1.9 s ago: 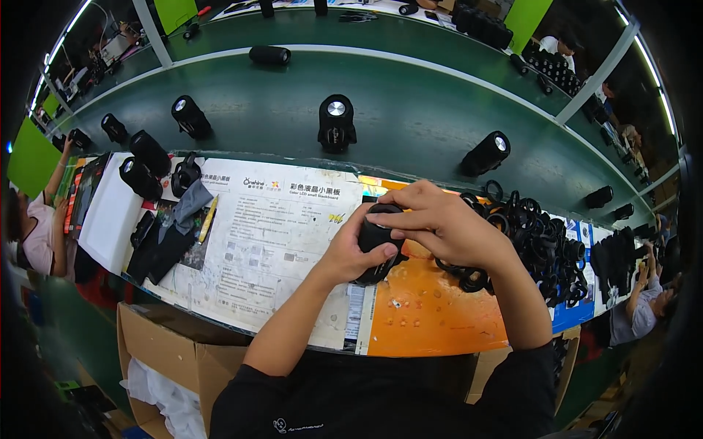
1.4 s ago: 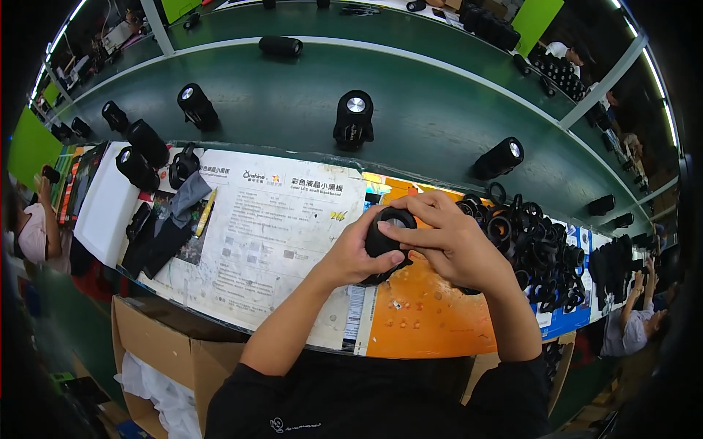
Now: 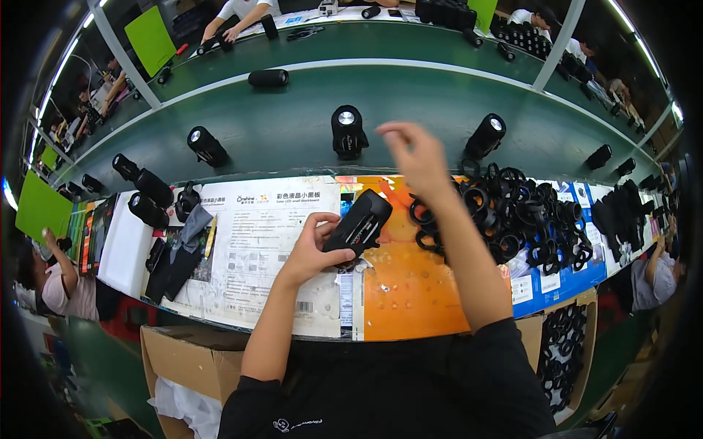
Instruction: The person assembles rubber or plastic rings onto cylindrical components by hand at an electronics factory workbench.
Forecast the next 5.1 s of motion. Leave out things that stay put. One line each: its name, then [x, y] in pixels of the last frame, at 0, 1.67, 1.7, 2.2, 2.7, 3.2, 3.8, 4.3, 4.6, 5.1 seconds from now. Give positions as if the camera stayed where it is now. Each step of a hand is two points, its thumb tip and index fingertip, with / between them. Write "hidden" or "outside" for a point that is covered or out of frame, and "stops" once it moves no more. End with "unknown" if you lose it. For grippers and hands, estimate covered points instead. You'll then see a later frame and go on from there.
black cylindrical speaker: [357, 227] [350, 118] stops
black cylindrical speaker: [485, 136] [325, 205] [323, 205] [331, 212] [334, 210] [342, 212] [349, 214] [357, 216] stops
black plastic ring: hidden hidden hidden hidden hidden [418, 207] [379, 207] [334, 181] [329, 185] [329, 188]
left hand: [354, 258]/[338, 216] [315, 189]/[321, 170] [313, 188]/[317, 168] [328, 210]/[337, 182] [326, 207]/[338, 185] [353, 209]/[352, 190] [360, 212]/[356, 185] [372, 220]/[364, 186] [374, 222]/[365, 186] [373, 221]/[363, 176]
right hand: [391, 134]/[384, 129] [347, 252]/[357, 211] [346, 252]/[359, 209] [350, 257]/[352, 226] [348, 255]/[352, 219] [432, 205]/[433, 193] [397, 220]/[398, 210] [374, 190]/[371, 185] [376, 198]/[373, 193] [384, 204]/[343, 196]

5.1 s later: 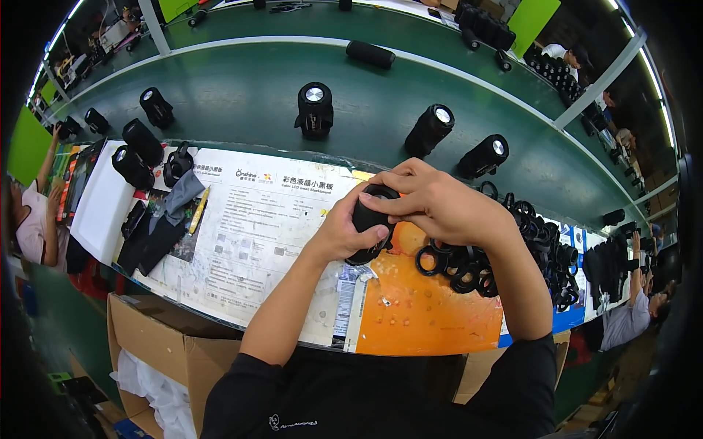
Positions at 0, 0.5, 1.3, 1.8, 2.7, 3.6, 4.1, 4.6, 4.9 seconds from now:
black cylindrical speaker: [371, 225] [371, 227] [386, 228] [296, 102] [394, 113] stops
black cylindrical speaker: [483, 157] [483, 157] [483, 157] [517, 165] [381, 210] [351, 214] [368, 213] [379, 217] [373, 221]
black plastic ring: [378, 202] [369, 201] [298, 133] [257, 95] [419, 110] stops
black plastic ring: hidden hidden hidden hidden hidden hidden hidden [427, 263] [412, 220]
left hand: [388, 230]/[381, 176] [387, 228]/[379, 187] [361, 258]/[347, 209] [288, 104]/[268, 76] [333, 196]/[362, 171] [338, 224]/[355, 183] [340, 217]/[356, 184] [365, 214]/[364, 192] [366, 220]/[355, 184]
right hand: [405, 215]/[364, 199] [379, 206]/[361, 188] [383, 155]/[381, 143] [512, 162]/[521, 144] [366, 241]/[391, 196] [345, 266]/[364, 212] [346, 263]/[360, 218] [434, 252]/[431, 241] [411, 228]/[419, 218]

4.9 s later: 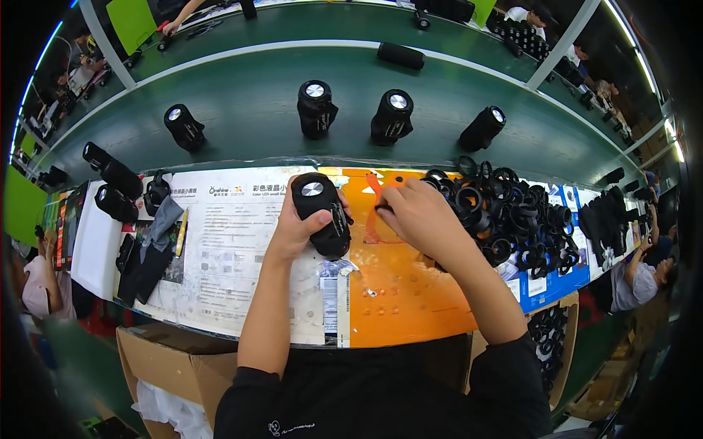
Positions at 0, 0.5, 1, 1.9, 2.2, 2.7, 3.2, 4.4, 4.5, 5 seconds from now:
black cylindrical speaker: [322, 215] [323, 217] [335, 220] [334, 227] [335, 226] [342, 245] [337, 133] [402, 120] stops
black cylindrical speaker: [392, 116] [392, 116] [392, 116] [392, 116] [392, 116] [392, 116] [466, 123] [298, 206] [294, 207] [282, 212]
black plastic ring: [384, 206] [377, 207] [338, 188] [331, 201] [331, 201] [319, 161] [311, 131] [410, 103] stops
left hand: [334, 215]/[321, 181] [326, 204]/[336, 187] [347, 221]/[343, 187] [357, 229]/[348, 182] [357, 229]/[345, 184] [345, 238]/[336, 203] [325, 158]/[310, 116] [318, 207]/[315, 172] [309, 204]/[307, 173] [292, 206]/[303, 178]
right hand: [385, 215]/[391, 203] [390, 219]/[386, 210] [363, 183]/[353, 179] [371, 218]/[324, 209] [356, 218]/[327, 205] [279, 202]/[283, 212] [461, 121]/[471, 98] [324, 257]/[327, 218] [324, 257]/[329, 217] [319, 260]/[330, 211]

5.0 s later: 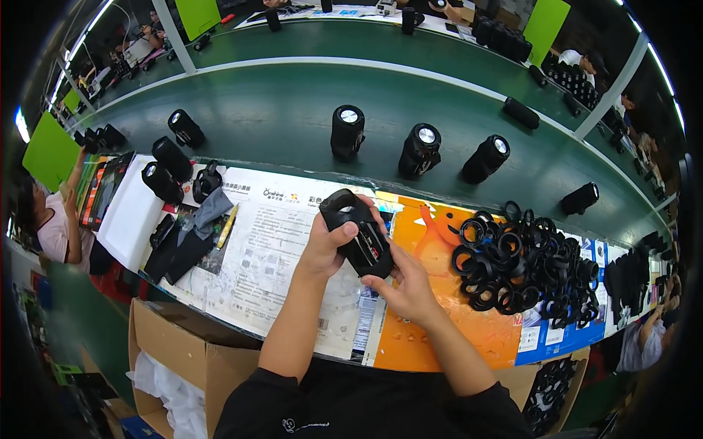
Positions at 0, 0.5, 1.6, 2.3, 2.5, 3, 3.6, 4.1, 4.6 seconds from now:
black cylindrical speaker: [485, 159] [485, 159] [485, 159] [485, 159] [485, 159] [485, 159] [485, 159] [485, 159] [553, 183]
black cylindrical speaker: [357, 234] [360, 236] [384, 246] [391, 251] [391, 252] [389, 254] [392, 276] [392, 265] [367, 139]
black plastic ring: hidden hidden [474, 230] [425, 214] [402, 225] [394, 231] hidden hidden [356, 123]
left hand: [353, 226]/[364, 200] [364, 237]/[372, 206] [386, 241]/[380, 211] [404, 253]/[395, 221] [408, 256]/[401, 221] [410, 257]/[401, 219] [387, 261]/[387, 242] [385, 286]/[375, 236] [356, 143]/[354, 109]
right hand: [363, 280]/[381, 235] [360, 284]/[380, 241] [474, 227]/[481, 216] [434, 220]/[428, 211] [418, 225]/[412, 221] [418, 245]/[390, 229] [332, 231]/[336, 234] [376, 216]/[374, 203] [561, 168]/[570, 157]

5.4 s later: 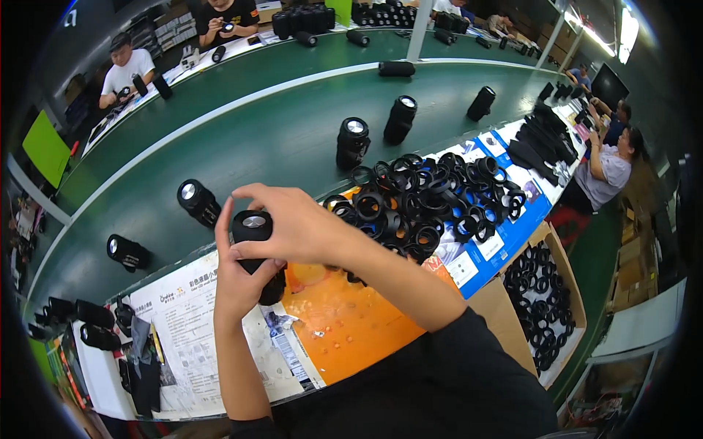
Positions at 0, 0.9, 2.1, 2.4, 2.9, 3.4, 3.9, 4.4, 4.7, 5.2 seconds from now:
black cylindrical speaker: [258, 252] [205, 302] [225, 296] [228, 297] [235, 299] [234, 302] [234, 301] [243, 305] [249, 308] [214, 307]
black plastic ring: hidden hidden [310, 263] [267, 277] [208, 273] [203, 291] [200, 294] hidden hidden hidden
left hand: [288, 256]/[234, 200] [204, 301]/[204, 258] [240, 281]/[234, 259] [238, 280]/[234, 254] [252, 283]/[243, 253] [263, 282]/[248, 254] [267, 285]/[246, 257] [268, 280]/[257, 257] [279, 282]/[265, 262] [254, 314]/[222, 287]
right hand: [240, 255]/[242, 195] [267, 318]/[259, 270] [325, 241]/[320, 234] [305, 272]/[291, 262] [239, 246]/[243, 247] [253, 273]/[251, 267] [263, 277]/[226, 277] [209, 276]/[206, 277] [224, 288]/[225, 294] [206, 208]/[197, 189]

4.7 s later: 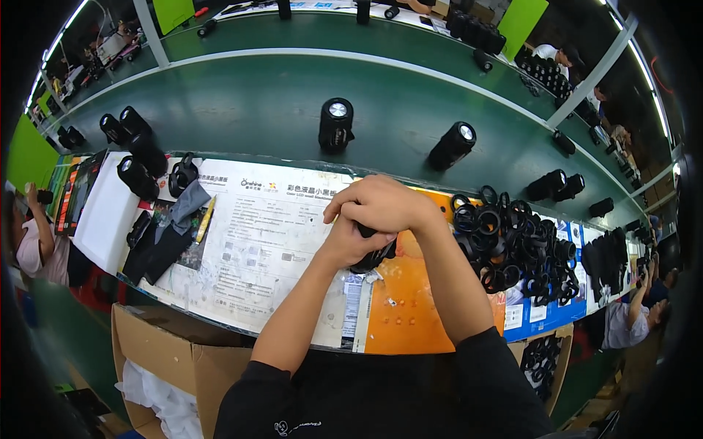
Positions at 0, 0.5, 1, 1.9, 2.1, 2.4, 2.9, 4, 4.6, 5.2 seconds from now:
black cylindrical speaker: [371, 244] [339, 222] [291, 133] [370, 119] stops
black cylindrical speaker: [335, 124] [335, 124] [378, 126] [451, 220] [402, 203] [393, 208] [370, 214] [399, 213] [395, 220] [386, 216]
black plastic ring: hidden hidden [266, 133] [373, 102] stops
black plastic ring: hidden hidden hidden hidden hidden hidden hidden hidden [450, 208] [412, 200]
left hand: [393, 237]/[387, 212] [353, 251]/[327, 209] [291, 138]/[272, 120] [398, 219]/[401, 190] [342, 185]/[367, 185] [362, 194]/[370, 176] [347, 202]/[355, 174] [358, 211]/[365, 191] [378, 216]/[370, 185] [371, 205]/[374, 185]
right hand: [347, 211]/[334, 216] [371, 133]/[372, 111] [355, 140]/[378, 101] [392, 224]/[422, 178] [378, 236]/[401, 193] [367, 249]/[377, 214] [357, 255]/[376, 214] [381, 254]/[390, 227] [458, 211]/[464, 205] [417, 209]/[419, 202]

